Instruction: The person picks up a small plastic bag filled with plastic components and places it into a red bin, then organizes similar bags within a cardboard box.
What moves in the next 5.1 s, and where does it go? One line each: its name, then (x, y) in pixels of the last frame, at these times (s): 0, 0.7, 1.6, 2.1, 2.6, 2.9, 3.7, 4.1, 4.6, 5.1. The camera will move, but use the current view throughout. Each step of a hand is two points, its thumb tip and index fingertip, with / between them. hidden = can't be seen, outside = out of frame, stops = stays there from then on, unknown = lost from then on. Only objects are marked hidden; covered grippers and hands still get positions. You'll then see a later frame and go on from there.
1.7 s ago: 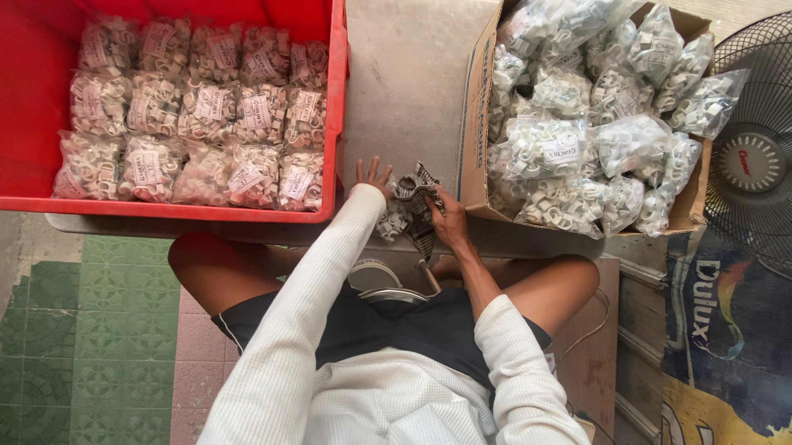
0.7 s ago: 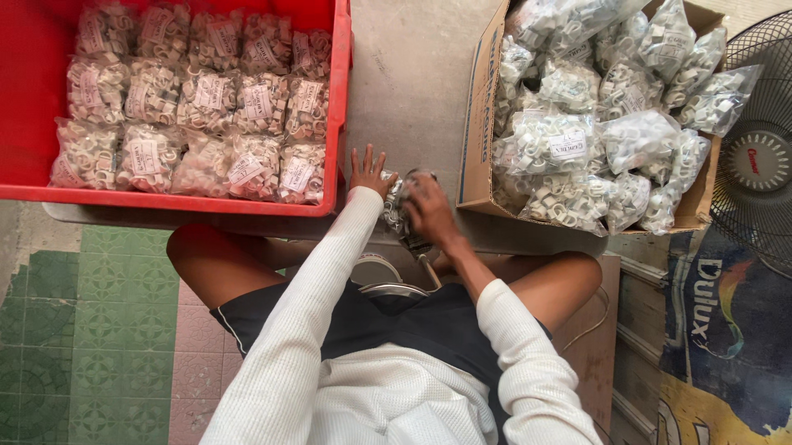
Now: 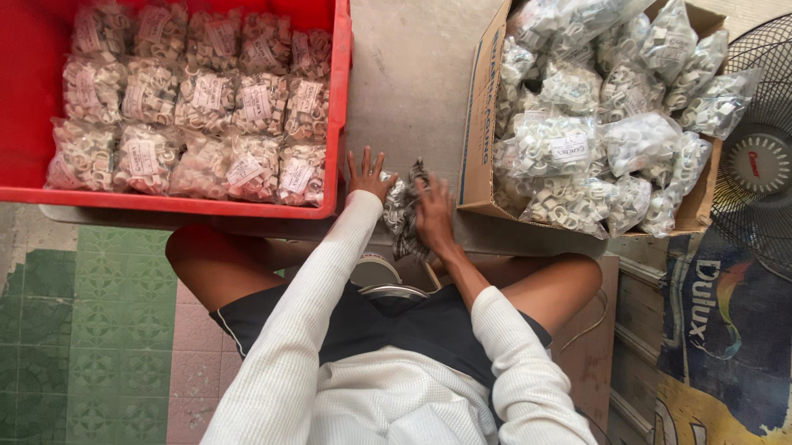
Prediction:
striped grey cloth: (412, 213) (405, 227) (416, 219) (419, 227) (408, 234) (408, 203) (405, 187) (408, 185) (403, 203) (400, 196)
left hand: (382, 188)/(395, 176) (384, 185)/(393, 175) (378, 175)/(383, 163) (377, 185)/(387, 175) (375, 193)/(396, 175) stops
right hand: (418, 204)/(415, 177) (398, 224)/(386, 211) (426, 201)/(417, 187) (394, 234)/(375, 224) (411, 215)/(400, 194) (428, 167)/(421, 143) (399, 216)/(389, 198) (399, 207)/(389, 188) (389, 243)/(373, 226) (392, 232)/(379, 219)

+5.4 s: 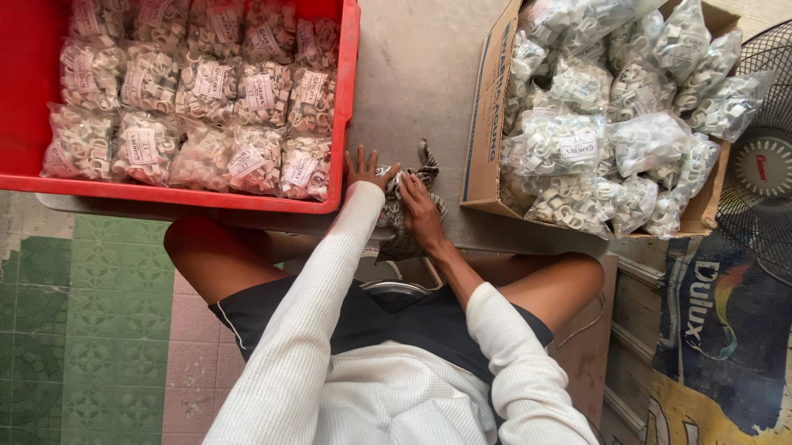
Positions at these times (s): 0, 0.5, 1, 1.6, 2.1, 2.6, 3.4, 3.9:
striped grey cloth: (417, 185) (426, 168) (415, 183) (405, 204) (416, 218) (438, 208) (418, 170) (436, 161)
left hand: (385, 182)/(404, 167) (388, 181)/(402, 168) (384, 174)/(395, 163) (384, 175)/(386, 165) (393, 172)/(403, 165) (386, 179)/(378, 175) (388, 182)/(396, 173) (409, 203)/(377, 178)
right hand: (403, 199)/(396, 181) (444, 145)/(448, 129) (418, 187)/(424, 166) (409, 227)/(398, 215) (417, 241)/(408, 230) (454, 164)/(456, 155) (418, 199)/(412, 183) (431, 194)/(432, 164)

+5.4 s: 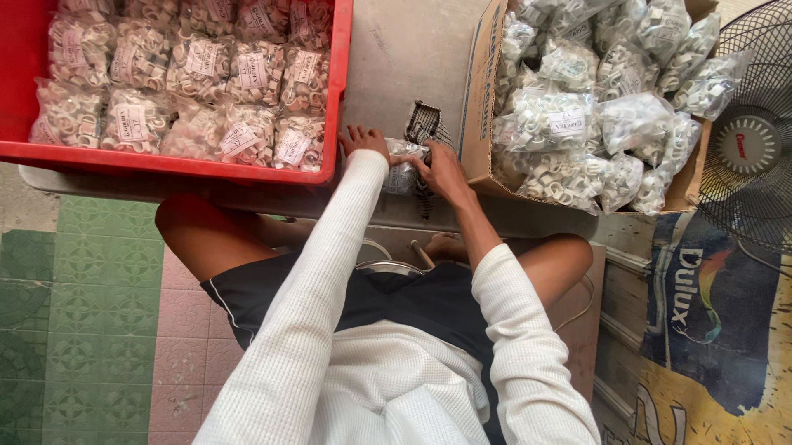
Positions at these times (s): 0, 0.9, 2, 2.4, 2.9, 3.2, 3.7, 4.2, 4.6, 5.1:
clear bag of white plastic clips: (402, 167) (387, 162) outside outside (313, 11) outside (314, 4) outside (301, 5) (304, 18)
left hand: (404, 157)/(372, 133) (378, 159)/(390, 144) (297, 16)/outside outside (309, 25)/(321, 8) (309, 26)/(313, 8) (306, 25)/(315, 1) (295, 19)/outside (336, 17)/outside (479, 113)/(489, 60)
right hand: (412, 152)/(426, 141) (404, 173)/(399, 152) (300, 8)/outside outside (317, 10)/(323, 13) outside (301, 12)/(310, 13) (301, 31)/(299, 7) (338, 41)/(348, 19) (496, 124)/(505, 67)

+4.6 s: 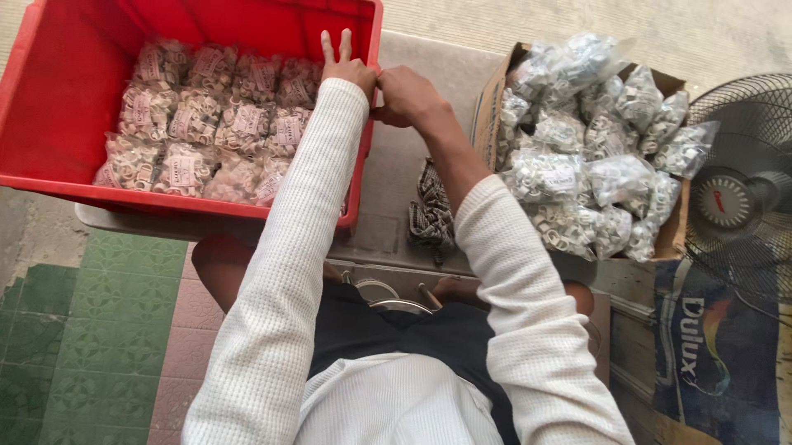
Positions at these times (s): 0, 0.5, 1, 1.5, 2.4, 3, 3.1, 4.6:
striped grey cloth: (431, 208) (431, 208) (431, 208) (431, 208) (431, 208) (440, 209) (438, 219) (419, 186)
clear bag of white plastic clips: (544, 174) (544, 174) (548, 182) (546, 146) (405, 212) (408, 215) (406, 216) (407, 223)
left hand: (364, 94)/(376, 71) (485, 172)/(492, 128) (529, 181)/(543, 155) (528, 141)/(532, 128) (395, 207)/(397, 207) (398, 226)/(396, 206) (402, 211)/(406, 201) (397, 231)/(401, 199)
right hand: (368, 115)/(376, 98) (500, 182)/(506, 136) (544, 222)/(545, 162) (530, 168)/(538, 135) (415, 241)/(404, 189) (436, 223)/(434, 207) (439, 217)/(440, 206) (436, 203)/(422, 175)

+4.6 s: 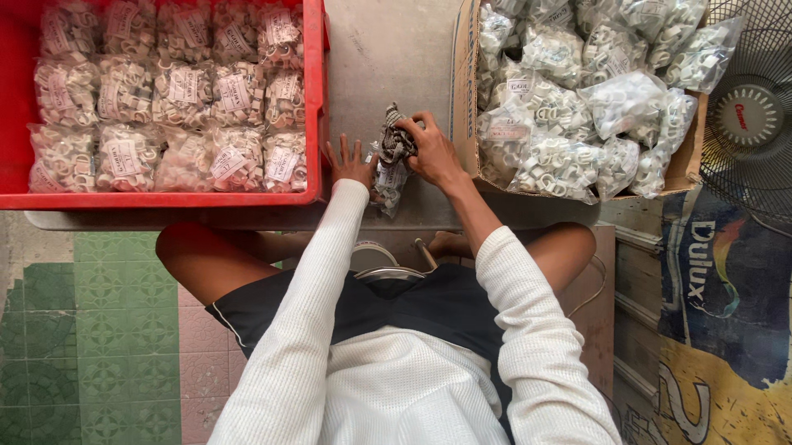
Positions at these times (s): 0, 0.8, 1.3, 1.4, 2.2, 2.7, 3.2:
striped grey cloth: (396, 138) (400, 152) (400, 160) (410, 150) (406, 174) (404, 170) (411, 185)
clear bag of white plastic clips: (389, 182) (392, 184) (393, 189) (392, 179) (391, 166) (388, 168) (397, 167)
left hand: (379, 192)/(379, 156) (378, 171)/(386, 155) (381, 175)/(380, 154) (387, 193)/(380, 156) (376, 167)/(368, 150) stops
right hand: (416, 157)/(396, 126) (396, 168)/(402, 138) (404, 180)/(399, 159) (407, 163)/(410, 147) (386, 208)/(381, 191) (389, 208)/(392, 182) (387, 209)/(398, 186)

